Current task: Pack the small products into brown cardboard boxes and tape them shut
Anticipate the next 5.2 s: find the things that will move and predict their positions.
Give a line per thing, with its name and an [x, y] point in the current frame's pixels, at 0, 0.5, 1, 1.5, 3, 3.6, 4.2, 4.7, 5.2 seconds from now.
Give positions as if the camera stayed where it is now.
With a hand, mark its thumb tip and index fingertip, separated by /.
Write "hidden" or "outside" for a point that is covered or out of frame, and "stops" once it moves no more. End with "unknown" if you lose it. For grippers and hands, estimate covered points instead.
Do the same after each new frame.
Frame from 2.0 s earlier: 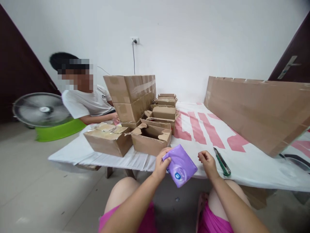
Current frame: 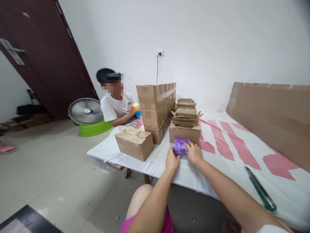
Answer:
purple tissue pack: [182, 146] [183, 140] stops
small cardboard box with taped flaps: [134, 143] [134, 143] [140, 147] [190, 165] [201, 167] [200, 167] [200, 168] [201, 170] [206, 171]
green utility knife: [261, 190] [261, 190] [261, 190] [261, 190] [261, 190] [258, 179] [196, 150] [204, 153] [212, 157]
left hand: [179, 156]/[173, 146] [160, 148]/[154, 141] [146, 147]/[146, 148] [214, 179]/[214, 168] [183, 156]/[184, 150] [183, 157]/[183, 149] [183, 157]/[184, 149] [184, 157]/[186, 150] [189, 159]/[190, 150]
right hand: [187, 150]/[184, 143] [189, 164]/[193, 153] [195, 176]/[197, 164] [207, 179]/[210, 162] [235, 163]/[230, 158] [256, 179]/[256, 176] [205, 149]/[198, 148] [211, 153]/[208, 152] [224, 158]/[217, 157]

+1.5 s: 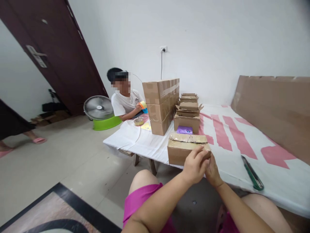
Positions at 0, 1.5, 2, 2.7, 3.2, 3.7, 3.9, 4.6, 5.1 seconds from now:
small cardboard box with taped flaps: [188, 150] [197, 152] [196, 152] [195, 152] [196, 153] [200, 155] [203, 156] [207, 156] [208, 157]
green utility knife: [252, 173] [252, 173] [251, 166] [191, 135] [198, 137] [204, 141] [209, 142] [222, 143] [257, 165]
left hand: [206, 160]/[207, 151] [182, 143]/[184, 138] [183, 144]/[183, 138] [182, 144]/[184, 138] [183, 144]/[185, 138] [188, 145]/[189, 139] [190, 146]/[191, 139] [192, 146]/[193, 140] [192, 145]/[194, 140]
right hand: [203, 162]/[207, 149] [228, 149]/[225, 146] [250, 166]/[251, 164] [200, 136]/[195, 136] [205, 139]/[203, 139] [216, 143]/[211, 143] [221, 145]/[215, 144] [238, 146]/[225, 146] [261, 168]/[255, 160]

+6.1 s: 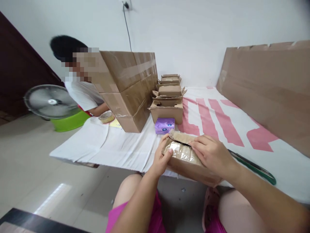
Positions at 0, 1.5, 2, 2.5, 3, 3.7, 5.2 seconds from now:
small cardboard box with taped flaps: [193, 160] [194, 165] [193, 165] [193, 167] [192, 168] [190, 168] [195, 166]
left hand: [172, 148]/[174, 137] [170, 152]/[174, 142] [170, 151]/[174, 142] [169, 158]/[173, 147] [170, 165]/[171, 158] [173, 175]/[166, 134] [176, 175]/[171, 138]

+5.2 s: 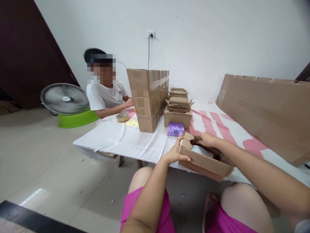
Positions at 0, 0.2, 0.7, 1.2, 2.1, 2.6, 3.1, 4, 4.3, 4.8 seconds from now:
small cardboard box with taped flaps: [204, 158] [206, 159] [206, 158] [206, 159] [205, 157] [207, 156] [207, 157] [174, 139] [170, 137] [165, 135]
pink and blue wet wipes pack: [202, 151] [202, 151] [202, 151] hidden hidden [199, 151] [198, 152] [218, 131] [217, 158] [219, 157]
left hand: [191, 162]/[185, 136] [192, 162]/[184, 134] [193, 162]/[183, 133] [194, 162]/[186, 134] [187, 153]/[178, 131] [190, 164]/[184, 135] [191, 168]/[183, 134] [166, 150]/[154, 128] unknown
right hand: [197, 143]/[196, 143] [197, 143]/[197, 144] [191, 137]/[195, 134] [191, 144]/[179, 140] [181, 147]/[179, 142] [203, 155]/[202, 152] [205, 160]/[203, 153] [226, 134]/[229, 127] [222, 155]/[224, 152] [225, 165]/[225, 159]

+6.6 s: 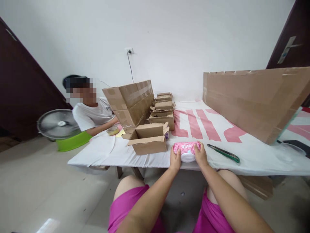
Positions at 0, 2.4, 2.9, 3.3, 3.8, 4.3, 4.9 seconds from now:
right hand: [195, 144]/[196, 142] [191, 143]/[194, 141] [191, 143]/[194, 141] [191, 144]/[194, 142] [193, 148]/[193, 142] [192, 160]/[190, 146] [192, 143]/[192, 148]

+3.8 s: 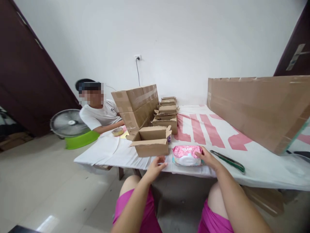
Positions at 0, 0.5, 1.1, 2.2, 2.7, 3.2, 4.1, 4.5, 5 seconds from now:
small cardboard box with taped flaps: [152, 142] [152, 142] [152, 142] [152, 142] [163, 141] [159, 136] stops
pink and blue wet wipes pack: [187, 156] [189, 155] [186, 152] [195, 149] [200, 125] [190, 151] [174, 154] [167, 155] [160, 154]
left hand: [167, 163]/[165, 158] [186, 165]/[177, 145] [175, 157]/[173, 151] [170, 154]/[163, 147] [195, 133]/[189, 120] [190, 169]/[184, 153] [159, 151]/[160, 148] [161, 158]/[155, 148] [159, 159]/[154, 148]
right hand: [196, 153]/[196, 146] [195, 165]/[193, 150] [195, 147]/[195, 152] [207, 144]/[203, 148] [210, 126]/[206, 128] [201, 141]/[198, 145] [183, 153]/[184, 157] [175, 164]/[176, 156] [173, 169]/[170, 165]

